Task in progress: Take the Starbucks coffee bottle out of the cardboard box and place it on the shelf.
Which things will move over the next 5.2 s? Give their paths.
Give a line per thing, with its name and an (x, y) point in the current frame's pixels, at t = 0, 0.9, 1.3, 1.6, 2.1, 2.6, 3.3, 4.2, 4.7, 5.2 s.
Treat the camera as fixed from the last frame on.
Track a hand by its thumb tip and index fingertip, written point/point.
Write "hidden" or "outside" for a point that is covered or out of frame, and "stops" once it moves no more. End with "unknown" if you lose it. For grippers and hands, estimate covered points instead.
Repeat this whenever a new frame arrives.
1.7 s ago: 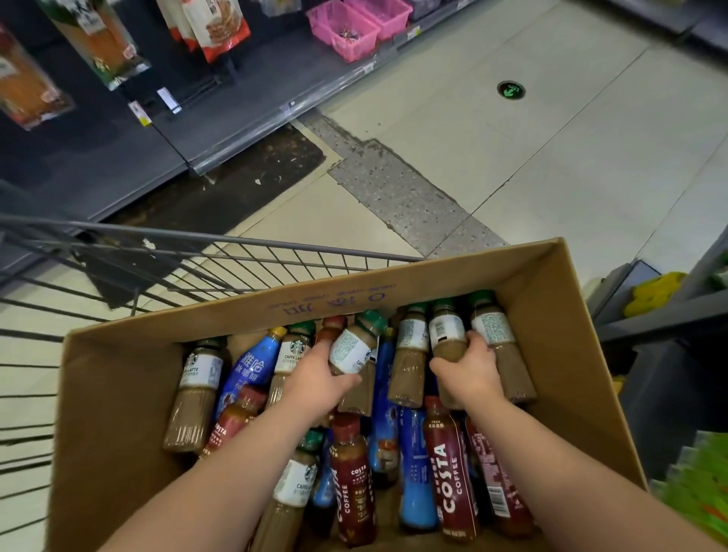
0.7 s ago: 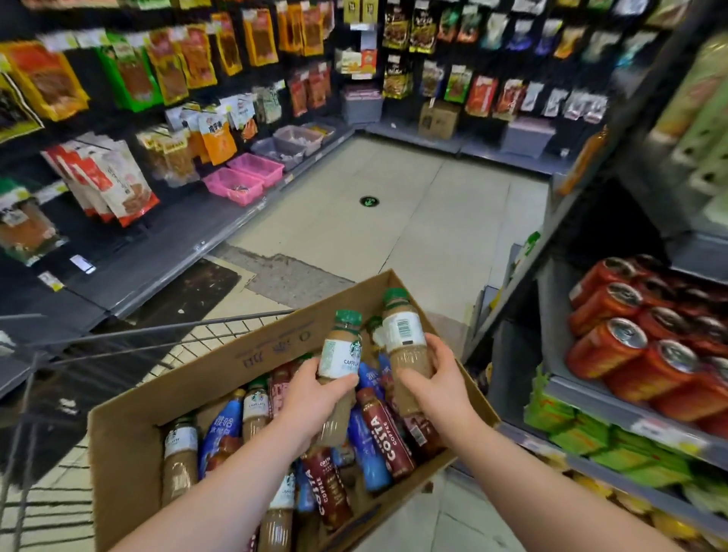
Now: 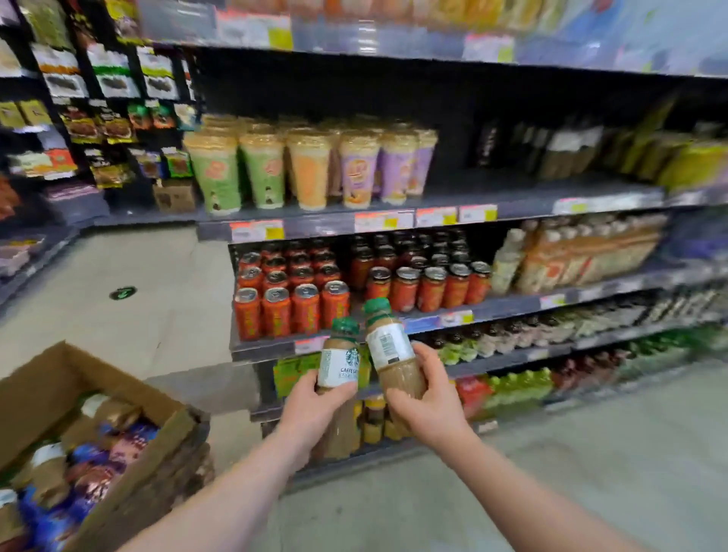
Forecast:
Starbucks latte bottle with green cap: (338, 385) (622, 314) (651, 266) (654, 240) (662, 206) (603, 159) (570, 156) stops
Starbucks latte bottle with green cap: (394, 362) (713, 302) outside outside (700, 186) (627, 159) (590, 160) (577, 160) stops
left hand: (354, 381)/(339, 370) (645, 312)/(621, 304) (674, 261)/(653, 257) (670, 234)/(651, 232) (665, 203)/(651, 199) (603, 156)/(594, 151) (573, 163)/(557, 149) (567, 173)/(550, 161) stops
right hand: (386, 394)/(400, 349) (710, 327)/(724, 285) outside (724, 241)/outside (698, 196)/(706, 175) (627, 162)/(631, 147) (587, 170)/(594, 149) (575, 173)/(581, 157) stops

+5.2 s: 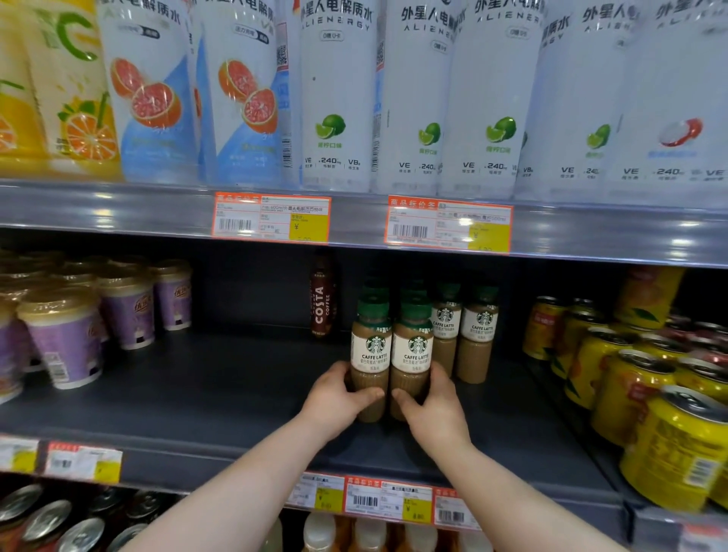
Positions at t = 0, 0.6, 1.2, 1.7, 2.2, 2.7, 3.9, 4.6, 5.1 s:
left hand: (379, 388)/(361, 365) (336, 399)/(303, 353) outside/(57, 531) unknown
right hand: (394, 388)/(417, 356) (355, 413)/(355, 358) outside/(140, 511) unknown

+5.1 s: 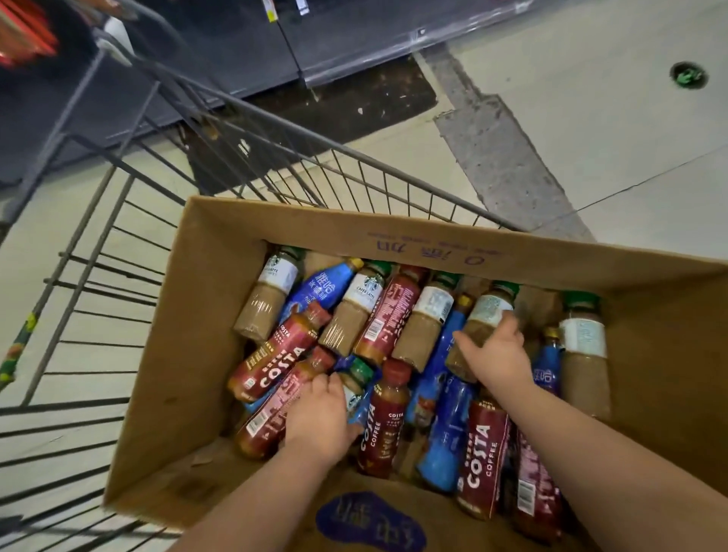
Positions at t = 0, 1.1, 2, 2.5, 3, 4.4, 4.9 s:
Starbucks latte bottle with green cap: (345, 398) (336, 402) (387, 542) hidden hidden hidden hidden
Starbucks latte bottle with green cap: (481, 331) (492, 348) outside hidden hidden hidden hidden
left hand: (364, 414)/(334, 359) (370, 411)/(342, 356) outside/(427, 456) unknown
right hand: (454, 333)/(505, 314) (466, 355)/(505, 320) outside unknown

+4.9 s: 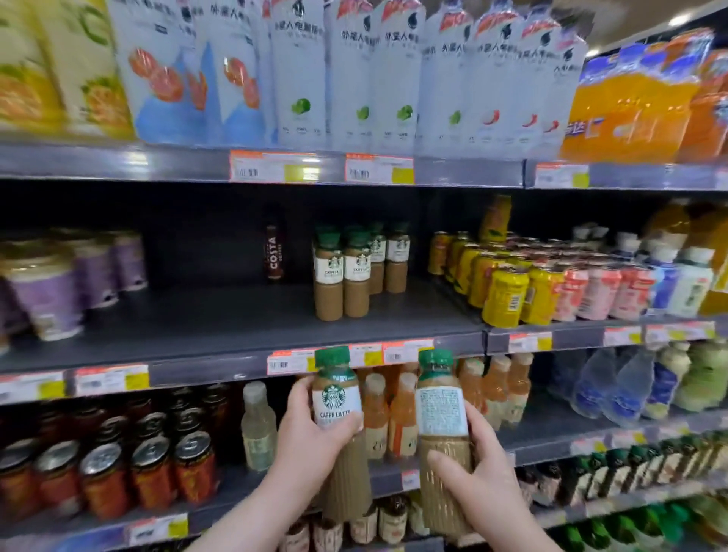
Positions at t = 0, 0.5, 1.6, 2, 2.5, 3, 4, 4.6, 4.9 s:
Starbucks latte bottle with green cap: (340, 432) (322, 283) (329, 280) (332, 279) (332, 278) (331, 279) (333, 278) stops
Starbucks latte bottle with green cap: (442, 442) (413, 356) (377, 281) (376, 288) (365, 287) stops
left hand: (357, 420)/(328, 379) (337, 286)/(306, 254) (340, 305)/(321, 278) (341, 304)/(323, 277) (341, 303)/(326, 278) (340, 304)/(325, 276) (343, 310)/(325, 279) (343, 310)/(323, 282) (343, 309)/(317, 280)
right hand: (427, 454)/(447, 402) (401, 373)/(417, 328) (369, 300)/(379, 261) (359, 306)/(384, 271) (363, 309)/(370, 285) (352, 310)/(366, 289) (349, 311)/(363, 286) (349, 311)/(359, 287) (353, 305)/(366, 276)

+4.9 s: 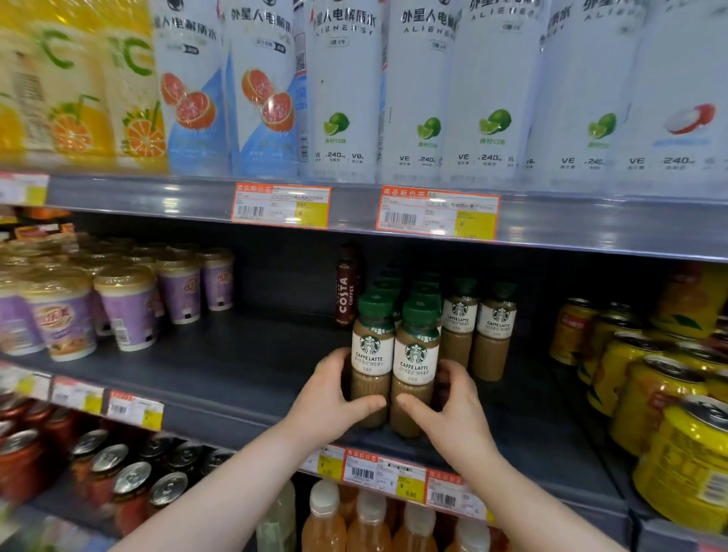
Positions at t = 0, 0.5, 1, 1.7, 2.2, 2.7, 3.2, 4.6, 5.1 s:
left hand: (383, 397)/(361, 347) (281, 446)/(248, 382) outside outside outside outside outside outside outside
right hand: (398, 396)/(431, 355) (313, 482)/(313, 417) outside/(32, 502) outside outside outside outside outside outside

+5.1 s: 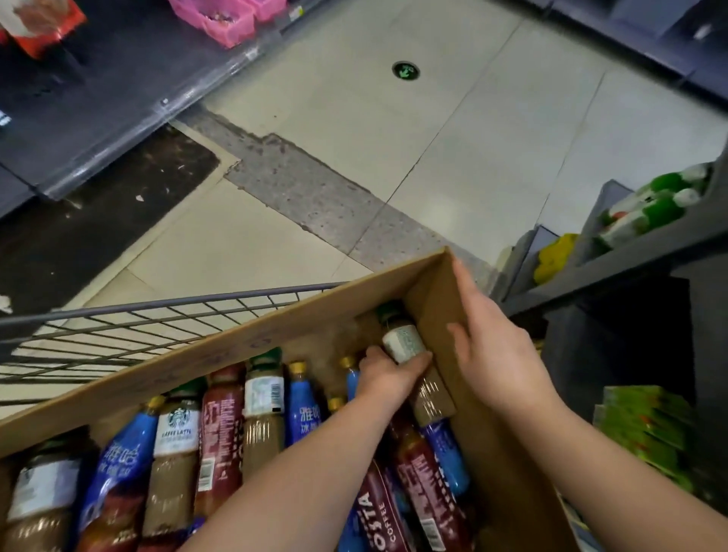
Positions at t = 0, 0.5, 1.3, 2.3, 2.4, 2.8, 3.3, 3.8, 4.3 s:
Starbucks latte bottle with green cap: (413, 362) (397, 369) (152, 504) outside outside outside outside hidden hidden
Starbucks latte bottle with green cap: (264, 412) (264, 412) (264, 412) (290, 441) (296, 449) outside outside hidden hidden
left hand: (427, 348)/(386, 351) (405, 345)/(380, 344) (176, 473)/(149, 456) (166, 528)/(128, 498) (168, 536)/(138, 486) outside/(199, 514) outside unknown
right hand: (447, 319)/(463, 248) (430, 317)/(456, 246) (272, 422)/(287, 380) (266, 456)/(305, 419) (271, 467)/(309, 425) outside/(374, 499) outside unknown

